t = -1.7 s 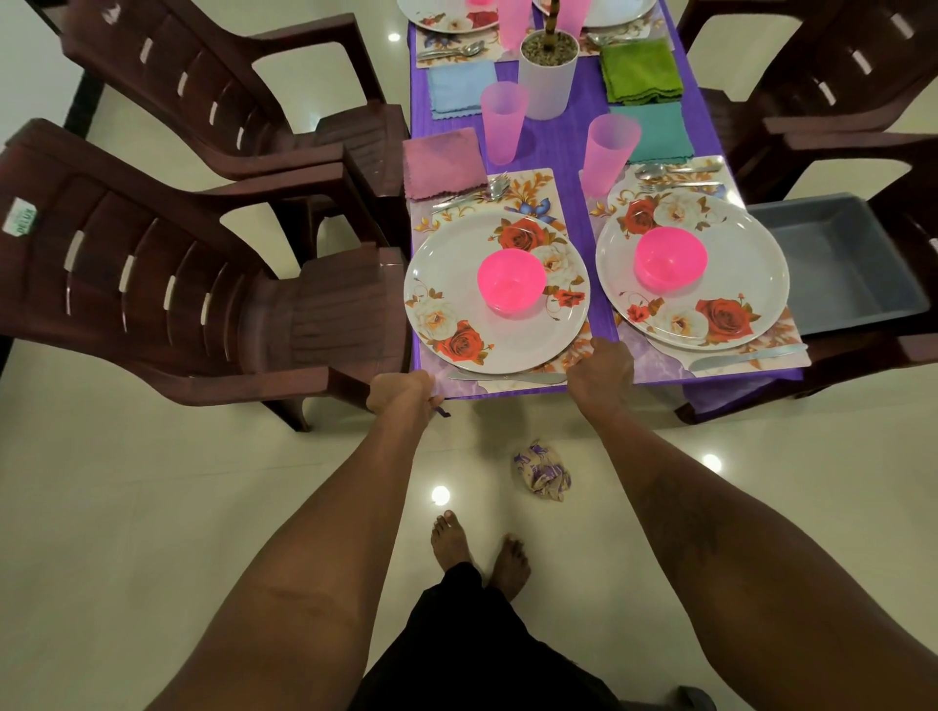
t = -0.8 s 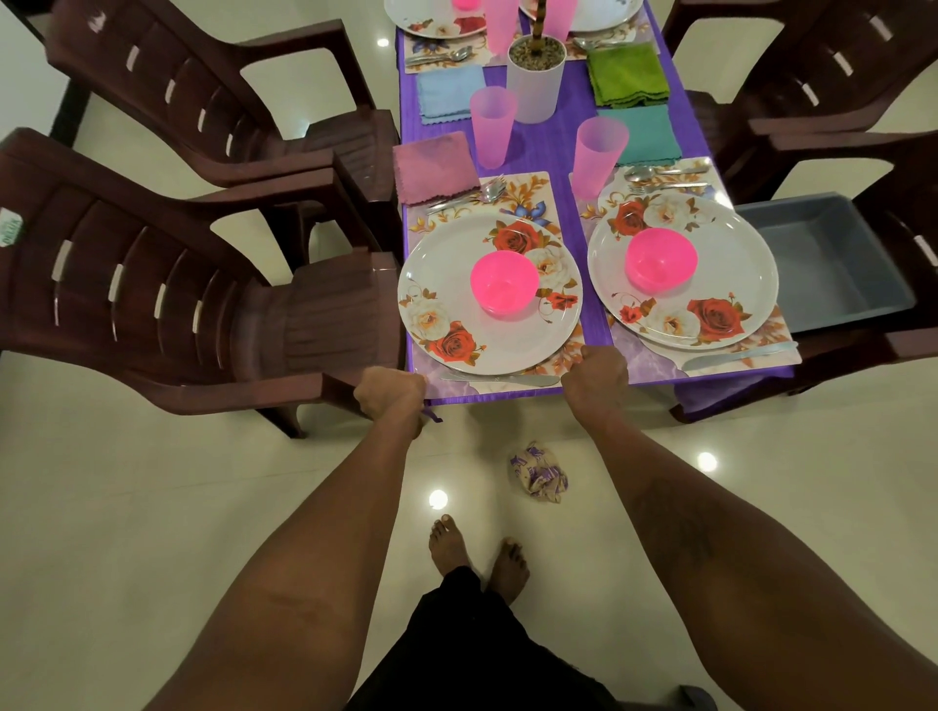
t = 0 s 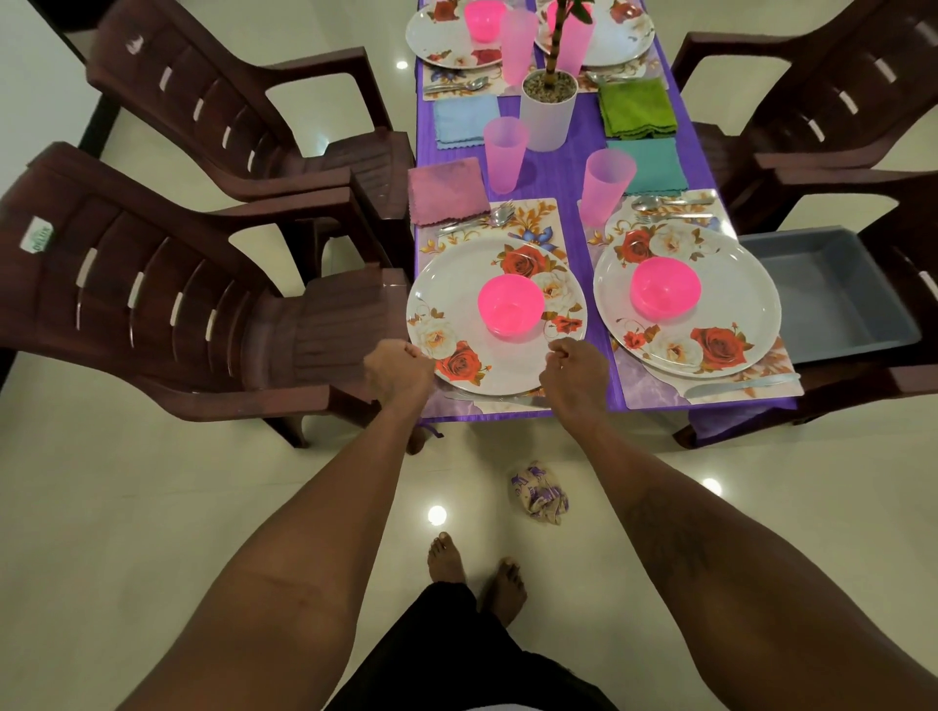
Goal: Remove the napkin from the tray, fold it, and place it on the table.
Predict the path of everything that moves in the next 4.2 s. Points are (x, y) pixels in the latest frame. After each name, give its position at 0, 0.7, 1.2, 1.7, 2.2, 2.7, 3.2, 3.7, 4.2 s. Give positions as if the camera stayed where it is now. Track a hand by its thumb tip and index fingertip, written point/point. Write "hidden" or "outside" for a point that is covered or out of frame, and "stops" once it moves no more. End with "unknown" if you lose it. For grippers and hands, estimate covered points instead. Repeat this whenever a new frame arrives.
left hand: (423, 354)/(419, 357) (431, 236)/(437, 238) (444, 208)/(450, 211) (459, 222)/(457, 220) stops
right hand: (557, 357)/(555, 347) (515, 218)/(510, 213) (500, 204)/(518, 192) (503, 220)/(512, 216) (503, 222)/(513, 218) (505, 222)/(516, 220) (514, 214)/(517, 221) (512, 207)/(520, 214) (508, 210)/(512, 212)

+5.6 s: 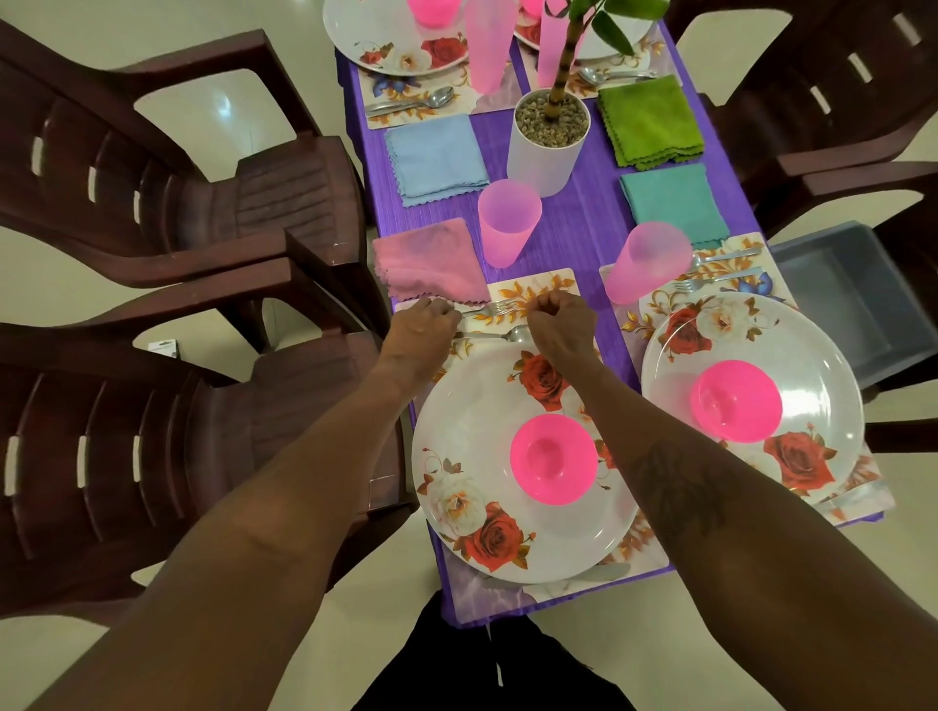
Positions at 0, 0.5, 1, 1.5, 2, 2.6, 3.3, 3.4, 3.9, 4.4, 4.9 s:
pink cloth napkin: (429, 261) (429, 261) (429, 261) (429, 261) (429, 261) (429, 259) (433, 262) (434, 261) (436, 266) (430, 263) (455, 258)
pink plastic tumbler: (507, 221) (507, 221) (507, 221) (507, 221) (507, 221) (506, 222) (566, 257) (570, 261) (569, 261) (543, 230) (537, 243)
left hand: (451, 336)/(456, 312) (455, 332)/(458, 309) (453, 337)/(457, 314) (446, 332)/(453, 312) (444, 331)/(456, 314) (457, 248)/(460, 238) (407, 280)/(392, 276) (407, 278)/(393, 271) (425, 276)/(400, 283) (419, 273)/(397, 271) (446, 256)/(413, 245)
right hand: (537, 313)/(533, 316) (515, 325)/(520, 312) (514, 327)/(522, 315) (507, 327)/(521, 314) (506, 322)/(522, 311) (517, 252)/(537, 198) (548, 274)/(585, 263) (551, 281)/(588, 268) (531, 271)/(569, 247) (480, 267)/(481, 252) (519, 283)/(541, 249)

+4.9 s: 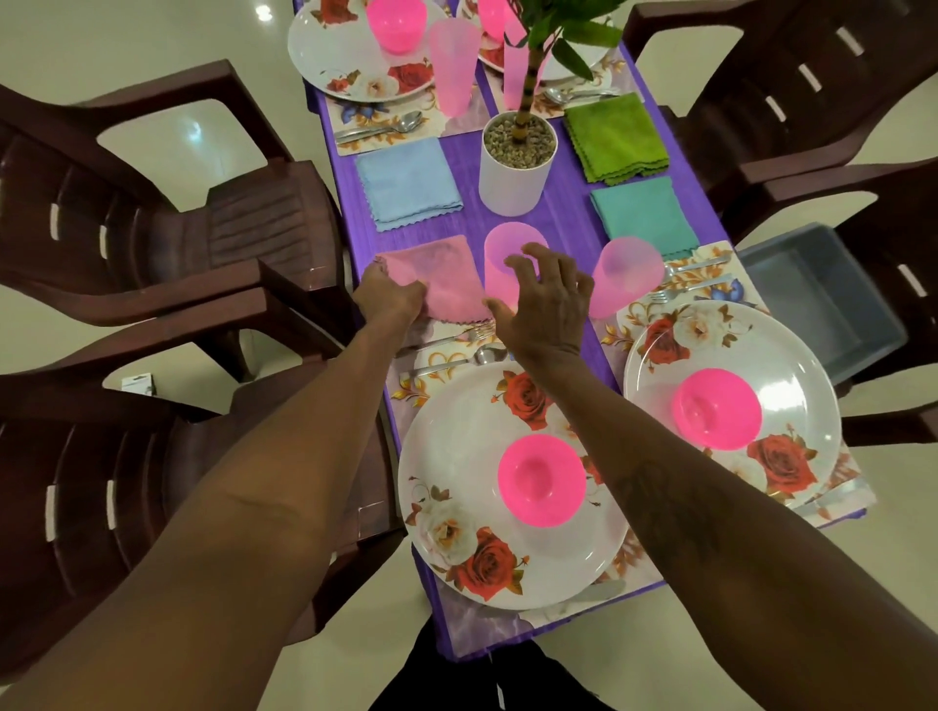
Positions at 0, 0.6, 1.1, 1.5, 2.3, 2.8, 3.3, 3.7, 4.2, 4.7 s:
pink cloth napkin: (432, 280) (429, 267) (425, 264) (424, 262) (431, 273) stops
pink plastic tumbler: (511, 264) (536, 279) (541, 282) stops
left hand: (422, 280)/(389, 269) (415, 274)/(380, 267) (464, 310)/(463, 281) (450, 297)/(469, 272) (446, 364)/(441, 357) (443, 364)/(439, 359) (432, 349)/(429, 344) (430, 343)/(428, 340) (428, 342)/(430, 338) (383, 363)/(379, 345)
right hand: (497, 304)/(516, 269) (534, 315)/(540, 298) (546, 320)/(547, 304) (540, 320)/(548, 298) (492, 361)/(484, 355) (492, 367)/(489, 353) (504, 368)/(497, 341) (509, 369)/(508, 343) (506, 370)/(507, 348) (497, 375)/(495, 353)

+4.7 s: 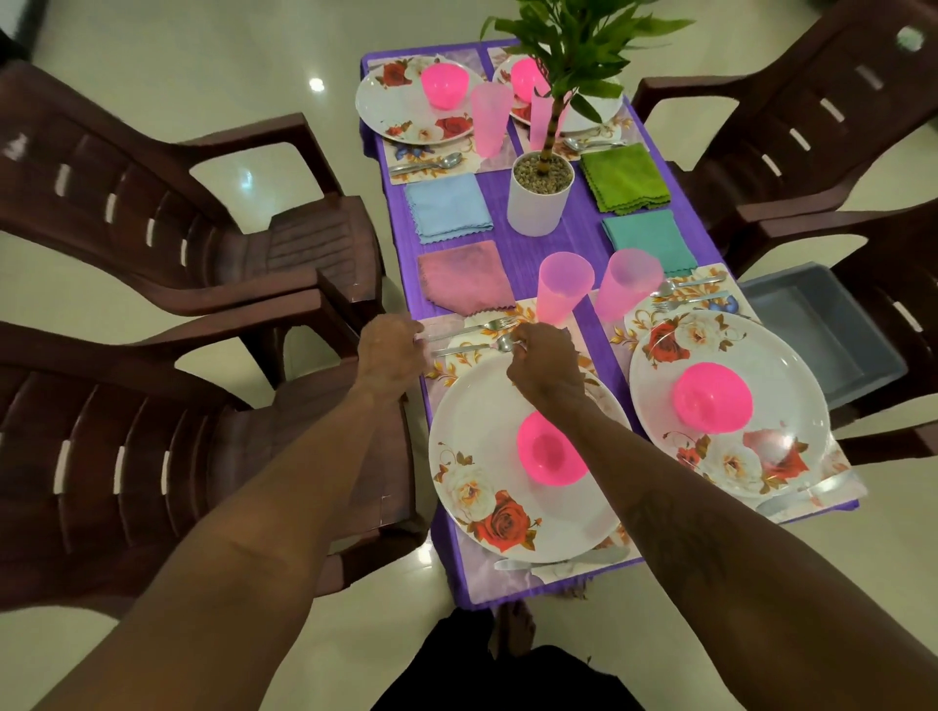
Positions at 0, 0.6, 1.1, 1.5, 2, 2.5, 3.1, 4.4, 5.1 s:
left hand: (422, 344)/(419, 330) (443, 404)/(417, 365) (335, 463)/(316, 414) (95, 545)/(93, 486) outside outside outside (96, 34)/(131, 36) (250, 26)/(280, 31)
right hand: (519, 354)/(518, 337) (481, 407)/(491, 373) (370, 470)/(376, 429) (97, 547)/(121, 499) outside/(33, 435) outside outside (95, 21)/(123, 41) (250, 16)/(263, 38)

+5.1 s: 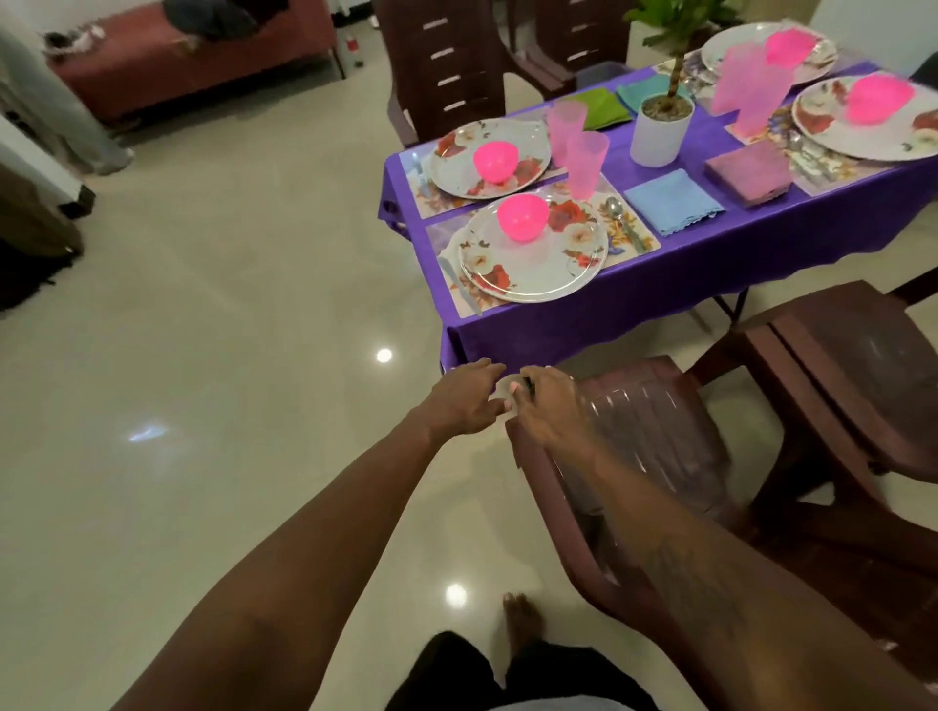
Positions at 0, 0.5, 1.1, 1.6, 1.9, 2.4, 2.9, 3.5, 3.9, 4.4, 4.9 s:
left hand: (510, 399)/(502, 366) (469, 284)/(476, 269) (461, 238)/(458, 246) (464, 234)/(460, 238) (460, 227)/(458, 235) (443, 244)/(431, 239) (443, 241)/(424, 226) (433, 231)/(429, 226) (432, 253)/(437, 261) stops
right hand: (516, 382)/(522, 382) (512, 291)/(526, 292) (535, 277)/(547, 274) (522, 278)/(536, 274) (520, 271)/(529, 266) (488, 299)/(488, 305) (476, 295)/(484, 309) (478, 296)/(483, 306) (479, 298)/(479, 307) (481, 309)/(485, 323) (474, 314)/(476, 325)

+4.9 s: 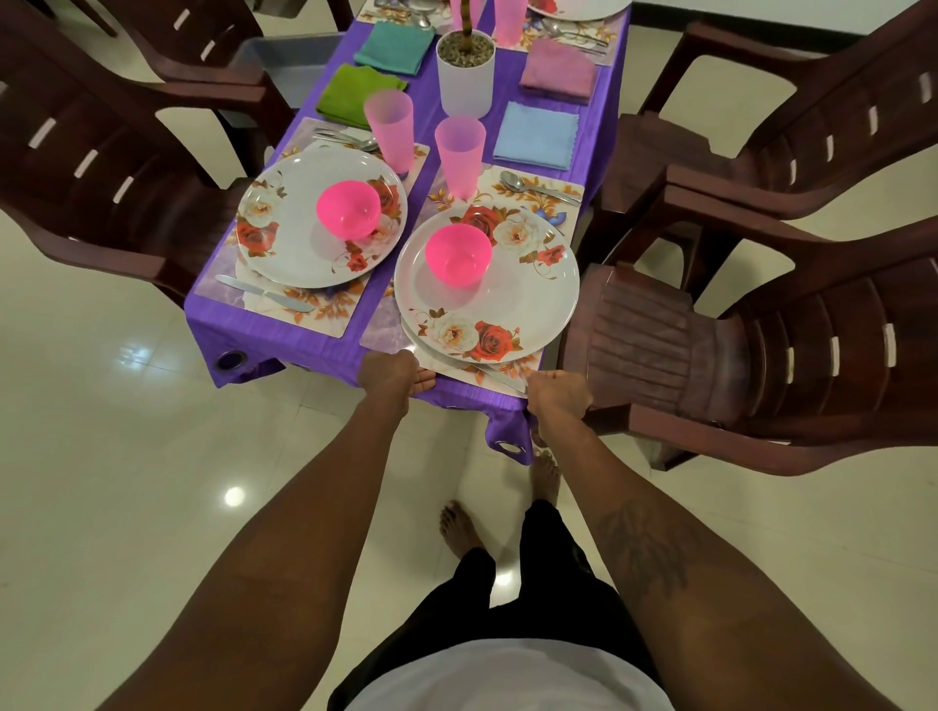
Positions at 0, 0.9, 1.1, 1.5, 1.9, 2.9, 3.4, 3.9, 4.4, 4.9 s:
small pink bowl: (459, 255) (459, 255) (459, 255) (459, 255) (459, 255) (459, 255) (459, 255) (459, 255) (440, 263) (451, 268)
left hand: (406, 363)/(412, 364) (404, 364)/(404, 366) (402, 365)/(403, 368) (397, 368)/(396, 370) (402, 367)/(389, 376) (412, 324)/(397, 321) (400, 272)/(384, 272) (456, 190)/(435, 196) (415, 256)/(414, 267) (418, 267)/(422, 277)
right hand: (528, 373)/(536, 381) (527, 374)/(538, 382) (525, 375)/(537, 383) (526, 379)/(532, 388) (523, 378)/(535, 388) (542, 323)/(551, 332) (558, 298)/(567, 301) (543, 231)/(544, 239) (458, 245)/(467, 251) (471, 248)/(476, 264)

